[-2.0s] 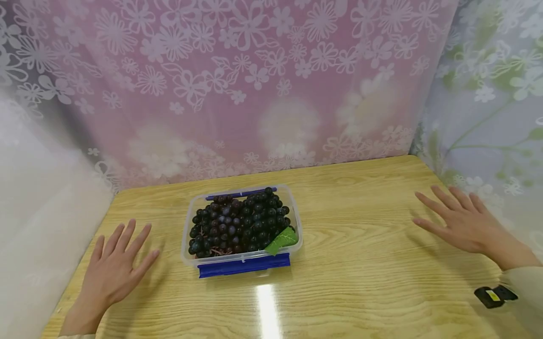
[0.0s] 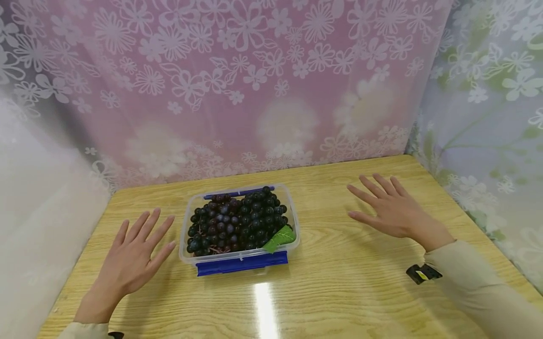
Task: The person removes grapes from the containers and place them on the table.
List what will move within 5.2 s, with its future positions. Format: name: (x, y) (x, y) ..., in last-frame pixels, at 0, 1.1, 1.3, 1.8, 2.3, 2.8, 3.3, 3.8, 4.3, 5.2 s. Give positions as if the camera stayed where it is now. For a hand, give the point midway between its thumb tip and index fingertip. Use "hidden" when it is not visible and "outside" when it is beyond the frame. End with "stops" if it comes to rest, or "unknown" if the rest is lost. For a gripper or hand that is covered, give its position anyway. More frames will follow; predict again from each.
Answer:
left hand: (181, 231) (192, 230) (193, 229) stops

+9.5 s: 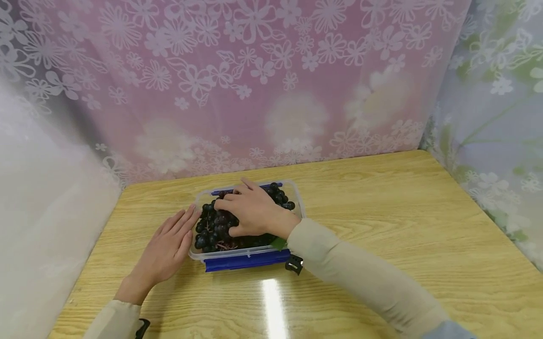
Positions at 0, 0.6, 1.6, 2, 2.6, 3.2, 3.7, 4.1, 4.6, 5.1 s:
dark purple grape bunch: (225, 220) (227, 214) (237, 188) (256, 177) (305, 171) (332, 196) (331, 214) (332, 212) (333, 210) (331, 216)
right hand: (228, 219) (229, 209) (235, 178) (254, 162) (306, 155) (334, 179) (333, 200) (331, 196) (327, 186) (318, 194)

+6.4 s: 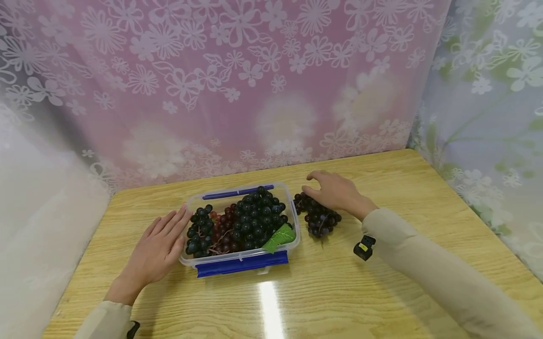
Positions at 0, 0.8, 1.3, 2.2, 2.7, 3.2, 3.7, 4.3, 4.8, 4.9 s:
right hand: (310, 183) (284, 185) (262, 193) (241, 201) (229, 212) (216, 224) unknown

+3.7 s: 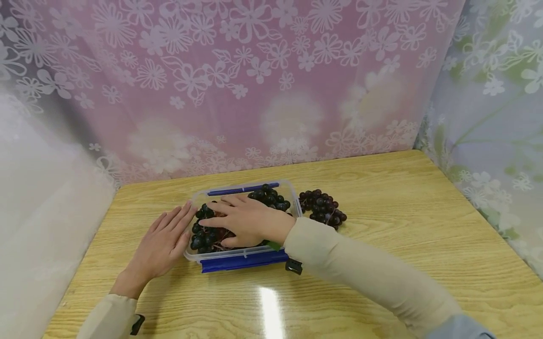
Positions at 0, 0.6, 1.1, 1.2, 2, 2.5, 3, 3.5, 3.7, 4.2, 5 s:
small blue-black grape bunch: (204, 229) (204, 229) (204, 229) (204, 231) (206, 232) (216, 203) (241, 183) (289, 165) (317, 162) (363, 185) (360, 203)

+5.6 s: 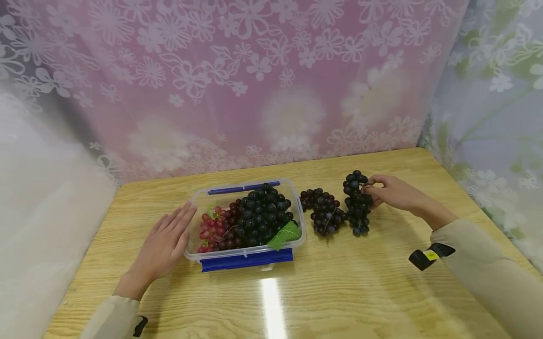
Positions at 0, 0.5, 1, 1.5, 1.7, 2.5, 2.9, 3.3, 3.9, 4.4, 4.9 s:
small blue-black grape bunch: (358, 202) (351, 200) (345, 204) (351, 206) (353, 208) (354, 215) stops
right hand: (367, 191) (355, 188) (343, 191) (345, 190) (346, 189) (353, 169) (345, 166) (328, 169) (299, 183) (281, 197) (266, 210)

